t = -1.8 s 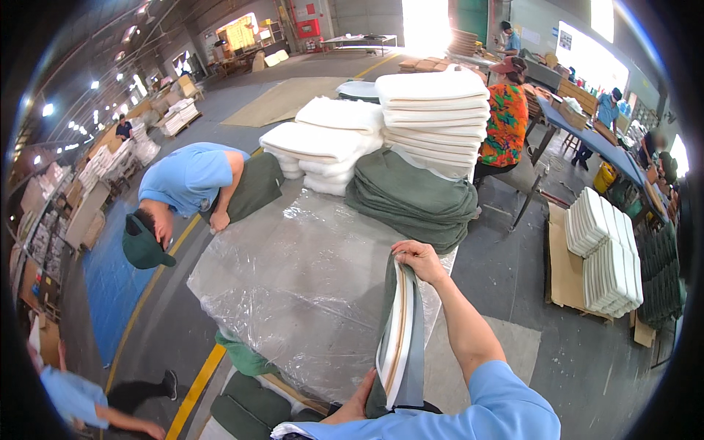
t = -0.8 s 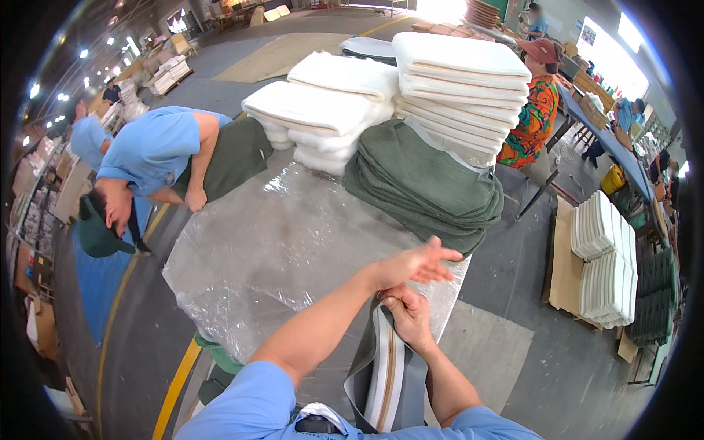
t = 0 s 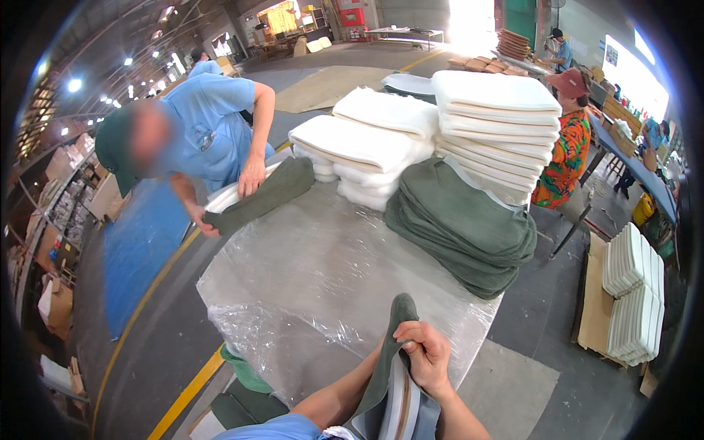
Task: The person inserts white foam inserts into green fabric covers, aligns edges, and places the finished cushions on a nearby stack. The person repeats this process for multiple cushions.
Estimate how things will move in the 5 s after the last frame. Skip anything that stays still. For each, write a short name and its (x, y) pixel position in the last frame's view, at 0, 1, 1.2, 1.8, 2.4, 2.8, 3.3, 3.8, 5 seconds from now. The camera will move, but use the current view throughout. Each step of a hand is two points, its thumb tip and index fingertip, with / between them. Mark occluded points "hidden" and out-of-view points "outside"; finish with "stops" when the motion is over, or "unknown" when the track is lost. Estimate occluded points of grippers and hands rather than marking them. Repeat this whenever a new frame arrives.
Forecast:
green cushion with foam insert: (398, 383) (396, 367) (401, 365) (404, 362) (400, 368) (403, 366) (404, 365) (404, 379) (401, 368)
left hand: (405, 314)/(417, 329) (390, 263)/(408, 281) (372, 257)/(389, 263) (385, 256)/(399, 252) (397, 266)/(404, 256) (388, 255)/(408, 254) (403, 234)/(426, 251) (465, 277)/(472, 287) (392, 287)/(410, 274)
right hand: (401, 342)/(403, 339) (403, 308)/(397, 307) (439, 244)/(415, 250) (411, 246)/(386, 239) (405, 260)/(402, 247) (414, 311)/(403, 289) (400, 303)/(397, 298) (405, 317)/(404, 316) (400, 314)/(402, 318)

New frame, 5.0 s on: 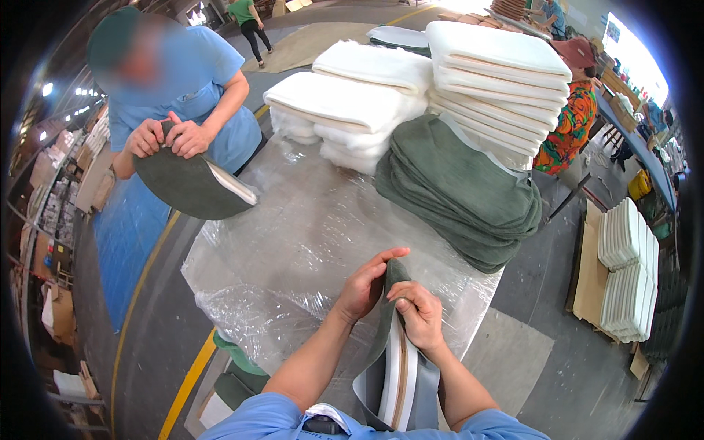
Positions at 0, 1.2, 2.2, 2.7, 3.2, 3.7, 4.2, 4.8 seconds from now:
green cushion with foam insert: (397, 357) (407, 352) (388, 368) (397, 365) (403, 364) (408, 372) (387, 369) (389, 365)
left hand: (385, 266)/(404, 249) (342, 262)/(341, 274) outside/(364, 410) (403, 336)/(394, 298) (430, 282)/(433, 275) (421, 289)/(421, 288) (391, 286)/(392, 286) (382, 293)/(381, 291)
right hand: (395, 299)/(396, 302) (481, 365)/(467, 357) (461, 247)/(425, 258) (433, 296)/(438, 285) (431, 289)/(438, 299) (416, 319)/(426, 320) (421, 304)/(412, 313) (400, 258)/(381, 272)

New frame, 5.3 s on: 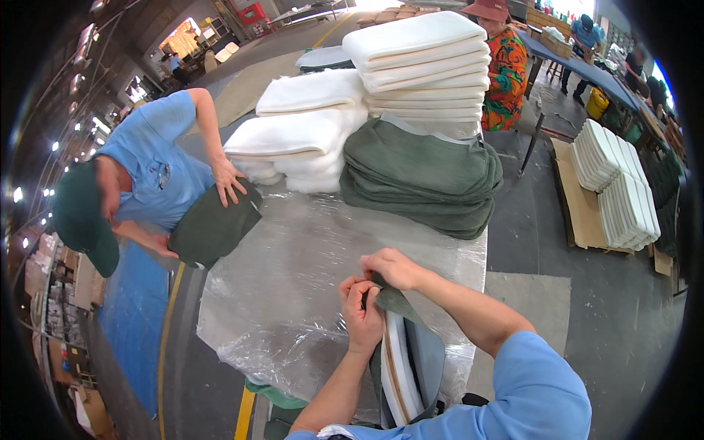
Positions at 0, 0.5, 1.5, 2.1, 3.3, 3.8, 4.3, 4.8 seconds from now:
green cushion with foam insert: (405, 357) (402, 356) (421, 349) (411, 382) (452, 391) (448, 377) (466, 388) (441, 381)
left hand: (376, 287)/(374, 285) (374, 285)/(373, 281) (376, 402)/(381, 401) (309, 413)/(331, 407) (454, 362)/(455, 366) (450, 352)/(441, 356) (451, 357)/(445, 361) (432, 362)/(421, 360)
right hand: (363, 259)/(366, 274) (387, 308)/(391, 292) (420, 265)/(411, 260) (486, 295)/(462, 316) (536, 323)/(510, 329) (486, 353)/(467, 350) (471, 365)/(458, 366) (469, 350)/(464, 350)

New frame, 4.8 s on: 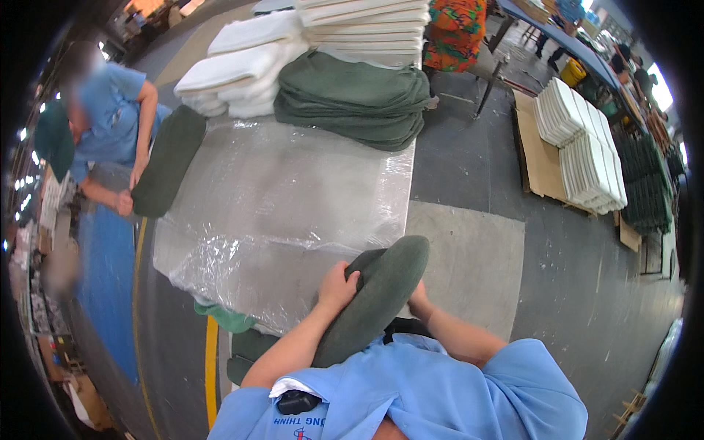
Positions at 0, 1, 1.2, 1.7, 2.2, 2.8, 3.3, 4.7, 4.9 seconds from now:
green cushion with foam insert: (374, 297) (385, 318) (378, 312) (379, 306) (376, 294) (373, 338) (372, 390) (336, 391) (336, 391)
left hand: (359, 272)/(349, 271) (355, 317)/(351, 303) (339, 318)/(336, 304) (313, 336)/(318, 326) (310, 321)/(311, 307) (320, 379)/(316, 367) outside (372, 394)/(374, 394) (377, 347)/(375, 346)
right hand: (402, 268)/(400, 269) (387, 288)/(385, 278) (387, 266)/(386, 258) (416, 251)/(424, 255) (400, 249)/(410, 258) (416, 299)/(409, 289) (381, 390)/(370, 378) (462, 287)/(466, 269) (483, 251)/(486, 239)

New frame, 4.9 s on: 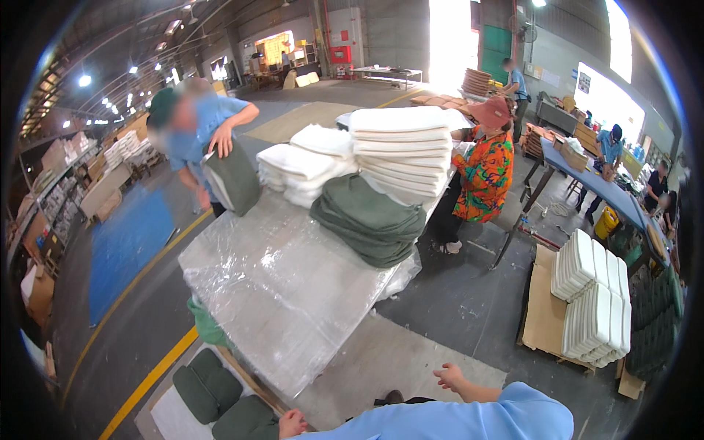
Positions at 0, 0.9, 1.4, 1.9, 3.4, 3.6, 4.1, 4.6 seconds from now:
white foam insert: (405, 119) (405, 119) (402, 122) (399, 121) (304, 328) (304, 330) (303, 330) (298, 328)
left hand: (299, 406)/(299, 407) (337, 215)/(338, 215) (347, 125)/(345, 132) (347, 117)/(343, 127) (234, 366)/(245, 372) (240, 366)/(256, 370) (235, 358)/(248, 361) (237, 348)/(250, 353)
right hand: (431, 372)/(441, 366) (449, 230)/(447, 232) (455, 121)/(455, 130) (446, 119)/(444, 126) (359, 287)/(361, 298) (362, 288)/(364, 300) (353, 274)/(355, 292) (340, 265)/(340, 283)

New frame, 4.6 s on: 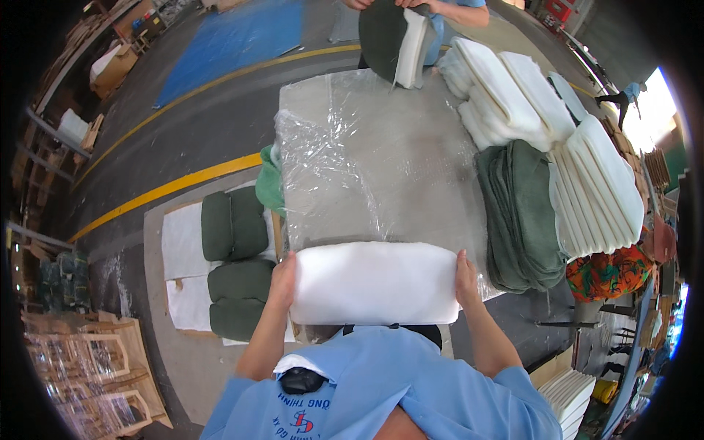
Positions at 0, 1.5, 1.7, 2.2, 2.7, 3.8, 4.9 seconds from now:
white foam insert: (374, 283) (397, 295) (393, 294) (391, 293) (384, 309) (322, 340) (322, 340)
green fabric cover: (528, 211) (528, 211) (530, 209) (532, 207) (530, 208) (403, 242) (417, 269)
left hand: (290, 251)/(301, 260) (363, 307)/(368, 279) (357, 310)/(362, 282) (355, 309)/(361, 281) (355, 315)/(364, 299) (326, 242)/(349, 237) (336, 289)/(370, 273)
right hand: (466, 248)/(448, 259) (508, 211)/(514, 202) (512, 204)/(519, 201) (524, 203)/(523, 201) (534, 228)/(533, 223) (442, 273)/(441, 252) (458, 284)/(458, 282)

